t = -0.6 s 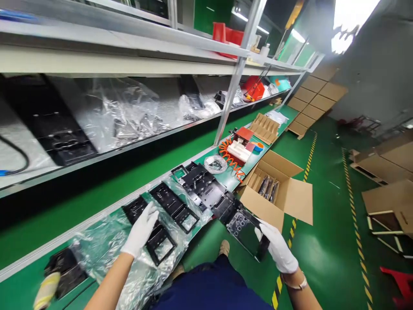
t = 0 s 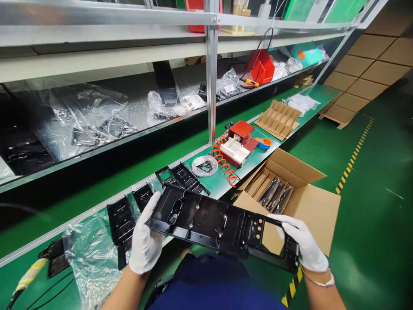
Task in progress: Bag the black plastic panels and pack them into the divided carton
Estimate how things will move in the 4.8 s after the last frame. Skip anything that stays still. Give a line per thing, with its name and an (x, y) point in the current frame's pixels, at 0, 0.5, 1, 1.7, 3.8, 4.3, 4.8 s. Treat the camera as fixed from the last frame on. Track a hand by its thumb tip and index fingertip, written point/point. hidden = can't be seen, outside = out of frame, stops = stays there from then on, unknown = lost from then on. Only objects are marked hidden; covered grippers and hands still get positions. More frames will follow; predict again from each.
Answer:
black plastic panel: (221, 226) (230, 216) (221, 211) (214, 207) (186, 209) (192, 212) (193, 217)
left hand: (141, 222)/(157, 196) (162, 214)/(167, 192) (161, 207)/(161, 195) (151, 205)/(153, 193) (110, 202)/(123, 191) (133, 193)/(137, 186) (135, 196)/(139, 185)
right hand: (280, 222)/(266, 217) (281, 210)/(269, 208) (267, 207)/(262, 206) (261, 195)/(251, 198) (248, 196)/(237, 199) (251, 199)/(233, 199) (252, 213)/(233, 203)

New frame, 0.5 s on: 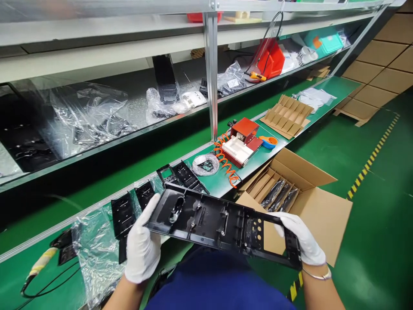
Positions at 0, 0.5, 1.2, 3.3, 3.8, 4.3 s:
black plastic panel: (221, 226) (211, 220) (205, 214) (173, 216) (180, 219) (179, 225)
left hand: (144, 223)/(156, 197) (143, 216)/(149, 199) (134, 212)/(141, 197) (94, 206)/(111, 193) (124, 195)/(130, 186) (126, 198)/(132, 186)
right hand: (278, 221)/(266, 217) (264, 217)/(259, 214) (258, 202)/(248, 204) (242, 205)/(231, 206) (242, 211)/(225, 207) (239, 229)/(222, 213)

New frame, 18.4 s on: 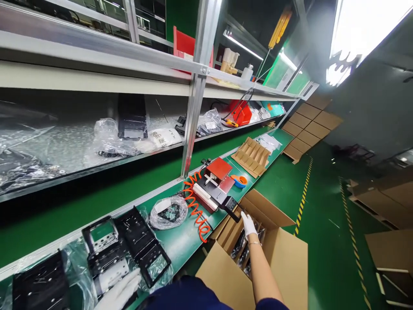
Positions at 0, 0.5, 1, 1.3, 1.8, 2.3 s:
black plastic panel: (219, 196) (231, 209) (219, 223) (155, 228) (24, 259) (75, 223)
right hand: (242, 213)/(245, 212) (252, 221)/(250, 222) (252, 191)/(248, 183) (189, 198)/(187, 176) (89, 293)/(100, 248) (85, 278)/(108, 231)

